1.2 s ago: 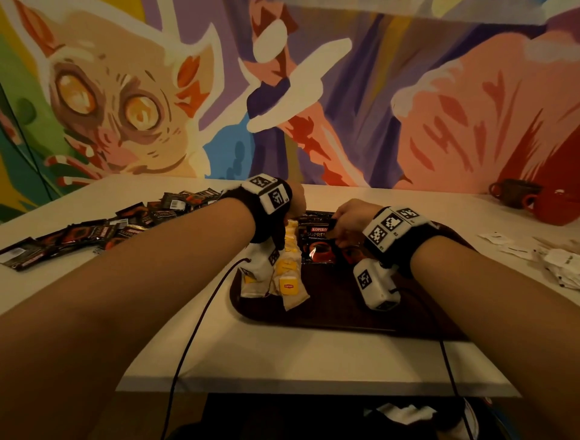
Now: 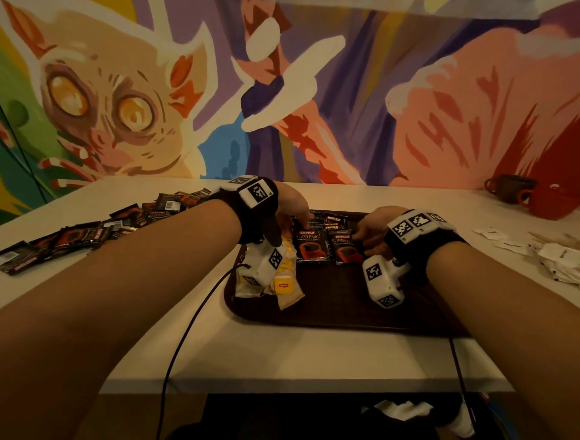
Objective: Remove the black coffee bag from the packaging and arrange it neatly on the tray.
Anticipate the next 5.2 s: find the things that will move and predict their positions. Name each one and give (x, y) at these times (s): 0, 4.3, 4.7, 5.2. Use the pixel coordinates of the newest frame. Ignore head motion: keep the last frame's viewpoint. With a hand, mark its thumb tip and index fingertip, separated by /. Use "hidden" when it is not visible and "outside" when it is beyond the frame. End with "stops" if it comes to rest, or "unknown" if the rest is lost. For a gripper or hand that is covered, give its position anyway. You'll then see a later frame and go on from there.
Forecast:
small stack of black coffee sachets: hidden (217, 191) (260, 178) (298, 187)
left hand: (310, 227)/(306, 227) (194, 162)/(209, 185) (245, 162)/(267, 166) (299, 183)/(304, 183)
right hand: (358, 244)/(359, 240) (221, 192)/(222, 188) (267, 181)/(264, 163) (313, 193)/(300, 160)

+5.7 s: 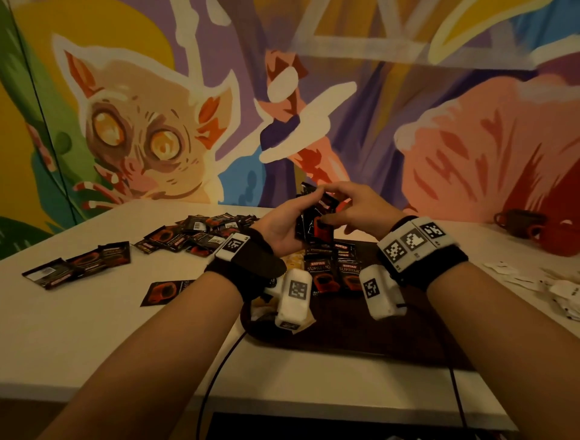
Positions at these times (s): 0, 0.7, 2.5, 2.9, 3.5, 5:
small stack of black coffee sachets: (317, 218) (324, 210) hidden hidden (316, 236) (337, 234)
left hand: (321, 190)/(339, 196) (317, 161)/(349, 189) unknown
right hand: (321, 217)/(316, 186) (313, 239)/(310, 175) (360, 280)/(367, 274) unknown

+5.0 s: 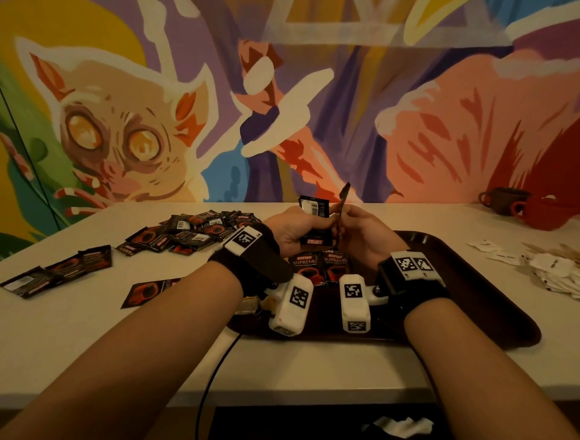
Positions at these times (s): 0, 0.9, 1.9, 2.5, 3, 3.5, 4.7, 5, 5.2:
small stack of black coffee sachets: (315, 222) (295, 226) (294, 248) (295, 219) (265, 232) (264, 241) (255, 246) (255, 253) (254, 254)
black coffee sachet with red cup: (343, 199) (345, 268) (333, 268) stops
left hand: (335, 224)/(340, 221) (306, 227)/(312, 231) (302, 253)/(296, 255) (308, 221)/(312, 221) (279, 228)/(285, 235) (278, 241)/(283, 248) (267, 244)/(268, 255) (267, 255)/(268, 267) (267, 254)/(265, 268)
right hand: (336, 216)/(328, 209) (351, 262)/(347, 258) (339, 263)/(346, 261) (333, 227)/(340, 227) (304, 266)/(301, 272) (293, 283)/(294, 273) (280, 285)/(272, 283) (279, 298)/(273, 291) (281, 293)/(279, 286)

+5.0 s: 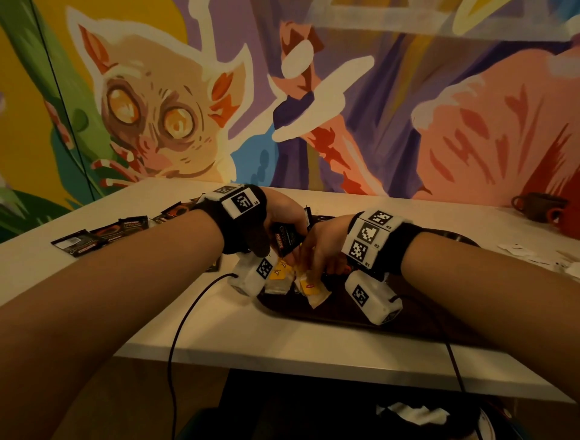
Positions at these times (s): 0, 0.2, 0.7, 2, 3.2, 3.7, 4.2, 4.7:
small stack of black coffee sachets: (290, 234) (288, 235) (310, 192) (339, 217) (339, 236) (352, 214) (340, 266) (337, 251)
left hand: (301, 237)/(301, 249) (301, 237)/(298, 250) (324, 193)/(329, 188) (356, 201)/(359, 218) (361, 218)/(362, 238) (355, 173)/(366, 207) (334, 179)/(331, 230) (330, 189)/(331, 235)
right hand: (310, 279)/(304, 272) (312, 275)/(310, 268) (332, 208)/(330, 208) (383, 255)/(383, 249) (369, 245)/(382, 244) (357, 207)/(360, 199) (351, 253)/(350, 244) (346, 240)/(349, 236)

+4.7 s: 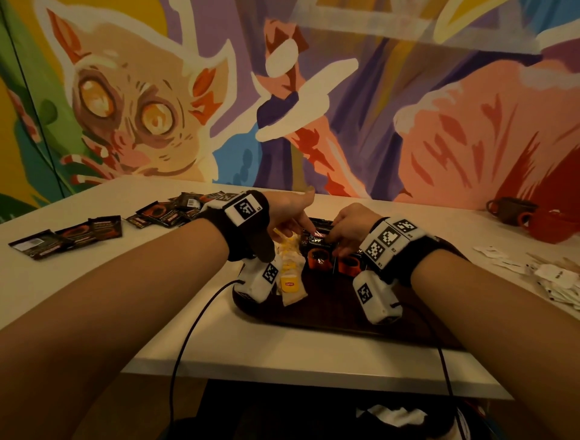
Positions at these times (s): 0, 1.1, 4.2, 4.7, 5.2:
bunch of black coffee sachets: hidden hidden hidden (201, 203) (250, 164)
left hand: (312, 190)/(313, 237) (329, 217)/(314, 250) unknown
right hand: (327, 243)/(330, 238) (359, 253)/(362, 249) unknown

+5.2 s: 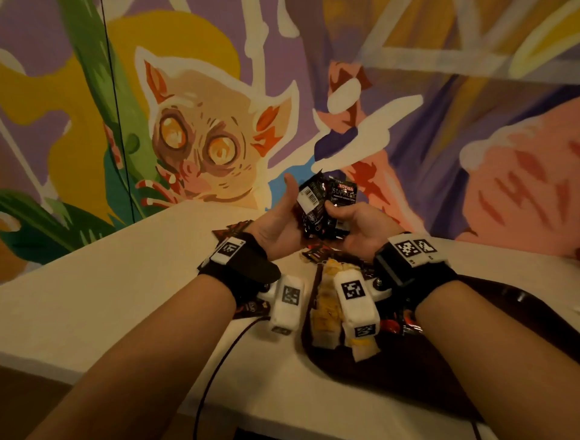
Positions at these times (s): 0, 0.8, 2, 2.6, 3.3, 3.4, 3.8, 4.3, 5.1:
bunch of black coffee sachets: (324, 205) (357, 220) (342, 216) (351, 218) (357, 212) (356, 210) (342, 215) (346, 214) (336, 222)
left hand: (304, 174)/(341, 191) (341, 205)/(358, 205) (332, 218)/(324, 204) (324, 208)/(339, 206) (321, 214)/(338, 205) (324, 214)/(336, 203) (316, 207)/(306, 196) (311, 202)/(325, 191) (336, 203)/(357, 204)
right hand: (322, 212)/(317, 203) (365, 224)/(368, 207) (371, 235)/(374, 223) (365, 224)/(367, 217) (367, 215)/(367, 203) (368, 213)/(368, 200) (350, 225)/(348, 219) (352, 221)/(351, 212) (335, 231)/(333, 212)

